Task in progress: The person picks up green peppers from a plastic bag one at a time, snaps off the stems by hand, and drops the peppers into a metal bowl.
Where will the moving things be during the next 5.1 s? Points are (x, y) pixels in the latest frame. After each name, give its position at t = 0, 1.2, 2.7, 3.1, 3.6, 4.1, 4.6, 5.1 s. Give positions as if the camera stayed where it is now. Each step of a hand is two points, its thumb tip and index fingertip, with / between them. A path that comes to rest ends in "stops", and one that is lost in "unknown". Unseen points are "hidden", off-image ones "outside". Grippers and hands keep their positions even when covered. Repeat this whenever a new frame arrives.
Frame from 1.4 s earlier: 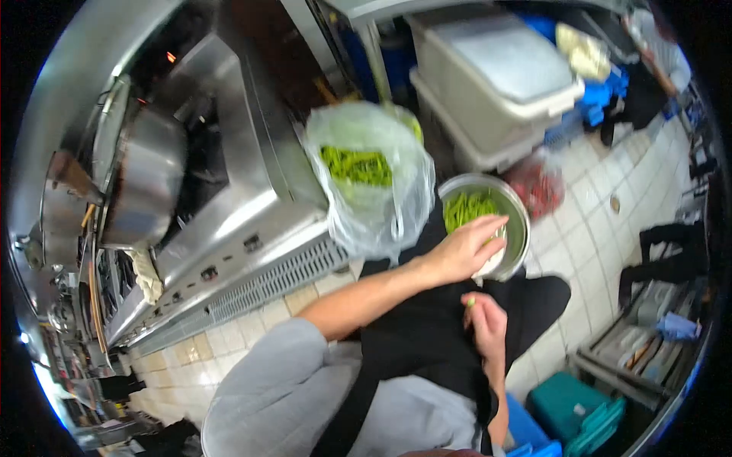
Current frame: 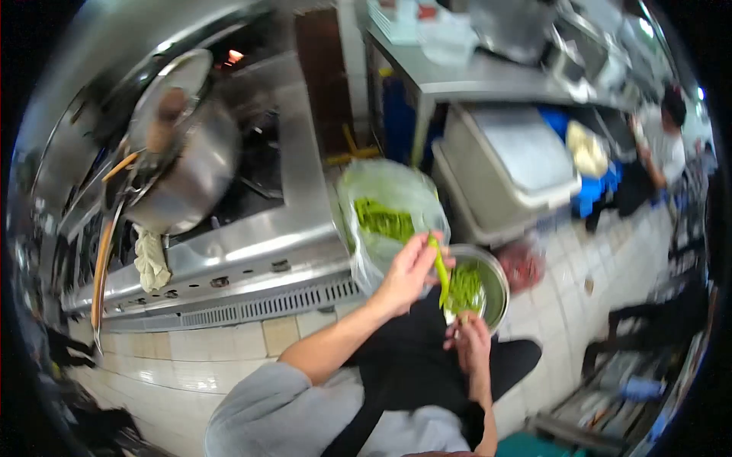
translucent plastic bag of peppers: (391, 219) (391, 219) (391, 219) (388, 212) (412, 240) (412, 240) (412, 240) (402, 233)
green pepper: (441, 270) (474, 349) hidden hidden hidden hidden hidden hidden
green pepper: hidden hidden (400, 279) (390, 250) (419, 258) (467, 340) (493, 309) hidden
left hand: (433, 247)/(440, 239) (472, 346)/(476, 346) (403, 286)/(398, 275) (395, 254)/(392, 241) (415, 265)/(420, 250) (468, 340)/(474, 334) (489, 313)/(492, 304) (407, 274)/(403, 257)
right hand: (466, 321)/(460, 315) (473, 355)/(460, 361) (475, 345)/(468, 338) (481, 344)/(470, 340) (481, 343)/(471, 340) (464, 348)/(456, 347) (471, 354)/(463, 353) (453, 320)/(446, 314)

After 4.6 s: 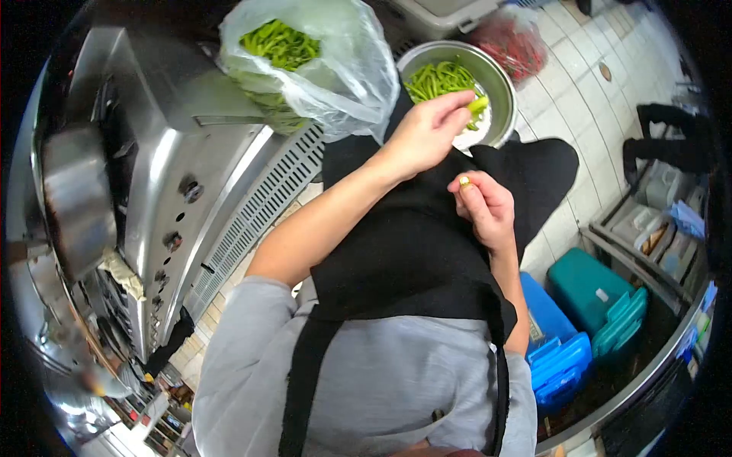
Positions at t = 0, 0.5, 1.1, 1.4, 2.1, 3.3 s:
translucent plastic bag of peppers: (311, 66) (299, 61) (295, 58) (304, 55) (303, 67) (303, 67)
green pepper: hidden hidden hidden hidden (265, 55) (386, 160)
left hand: (470, 114)/(473, 99) (333, 104)/(318, 86) (304, 92)/(307, 80) (282, 23)/(278, 16) (264, 87)/(255, 78) (351, 175)/(362, 159)
right hand: (464, 188)/(452, 189) (410, 143)/(398, 137) (302, 54)/(305, 28) (348, 36)/(335, 28) (450, 136)/(444, 121) (441, 178)/(446, 150)

